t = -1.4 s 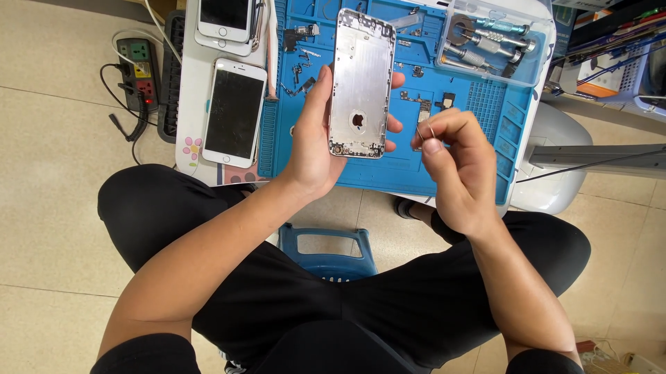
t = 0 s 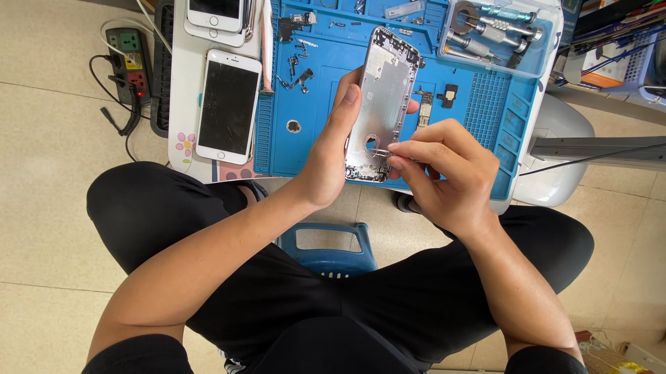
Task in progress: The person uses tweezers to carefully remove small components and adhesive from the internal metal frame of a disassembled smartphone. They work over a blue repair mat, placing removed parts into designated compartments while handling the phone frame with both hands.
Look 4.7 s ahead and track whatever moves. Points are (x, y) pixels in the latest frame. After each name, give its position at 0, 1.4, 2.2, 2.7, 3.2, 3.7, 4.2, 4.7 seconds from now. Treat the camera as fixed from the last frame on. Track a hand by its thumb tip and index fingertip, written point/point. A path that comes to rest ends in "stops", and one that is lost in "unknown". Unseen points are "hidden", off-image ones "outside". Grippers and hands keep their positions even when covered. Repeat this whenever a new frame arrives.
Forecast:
silver metal phone frame: (382, 104) (381, 106) (382, 107) (400, 124) (403, 136) (391, 133) (426, 93) (484, 81)
curved metal tweezers: (389, 155) (395, 149) (398, 145) (433, 115) (422, 130) (469, 94) (506, 72) (573, 73)
left hand: (355, 89)/(392, 74) (360, 92)/(389, 74) (361, 86)/(395, 81) (392, 125)/(396, 74) (399, 121)/(407, 128) (391, 128)/(394, 122) (323, 8)/(325, 3) outside
right hand: (393, 152)/(394, 151) (402, 145)/(399, 147) (406, 142)/(406, 146) (444, 113)/(439, 120) (424, 124)/(422, 123) (442, 88)/(454, 71) (482, 66)/(477, 71) (548, 66)/(540, 73)

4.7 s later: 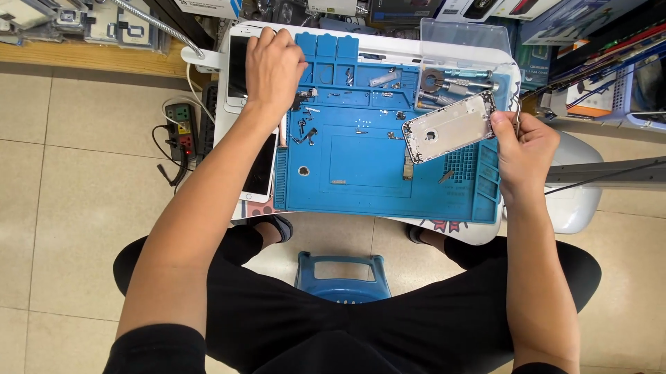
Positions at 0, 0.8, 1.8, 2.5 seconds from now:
silver metal phone frame: (450, 128) (513, 124) (563, 225) (555, 239)
curved metal tweezers: (517, 117) (569, 143) (583, 265) (576, 278)
left hand: (306, 64)/(298, 56) (244, 110)/(225, 133) (206, 214)/(198, 207) (200, 216)/(196, 211)
right hand: (496, 114)/(492, 119) (553, 139)/(549, 149) (574, 261)/(578, 260) (570, 276)/(570, 267)

